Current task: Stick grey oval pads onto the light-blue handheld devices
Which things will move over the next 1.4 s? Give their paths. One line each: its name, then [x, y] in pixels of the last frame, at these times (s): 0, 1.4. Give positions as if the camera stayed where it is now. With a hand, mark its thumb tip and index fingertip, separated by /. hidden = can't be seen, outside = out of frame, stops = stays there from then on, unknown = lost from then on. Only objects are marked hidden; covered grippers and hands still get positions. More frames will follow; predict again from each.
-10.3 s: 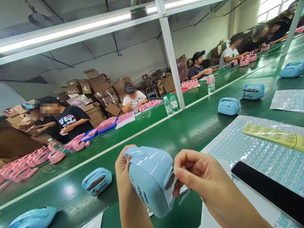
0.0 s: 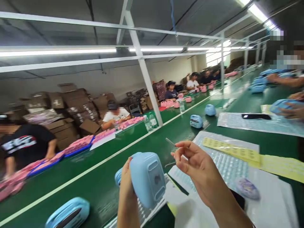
grey oval pad: [171, 142] [155, 151]
right hand: [173, 158]/[175, 148] [159, 173]/[158, 156]

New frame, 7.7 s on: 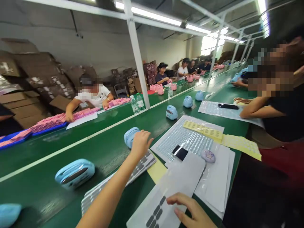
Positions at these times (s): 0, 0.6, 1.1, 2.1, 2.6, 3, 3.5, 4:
light-blue handheld device: [132, 137] [121, 147] stops
white backing sheet with grey oval pads: [169, 193] [175, 193] [174, 194] [173, 192] [171, 194] [166, 210] [171, 191] [179, 172]
grey oval pad: hidden [165, 201] [164, 206] [164, 208] [159, 196] [162, 202] [158, 143] [171, 144]
grey oval pad: hidden hidden hidden hidden hidden [162, 221] [168, 175] [171, 149]
left hand: [151, 140]/[150, 135] [164, 187]/[173, 187] [169, 192]/[173, 192] [169, 192]/[172, 188] [169, 192]/[172, 188] [169, 193]/[172, 188] [164, 193]/[171, 186] [187, 192]/[182, 170]
right hand: [173, 206]/[166, 203] [171, 199]/[166, 199] [168, 199]/[168, 204] [166, 203]/[171, 211] [165, 214]/[157, 200] [166, 212]/[163, 209] [159, 141]/[160, 141] [172, 150]/[173, 147]

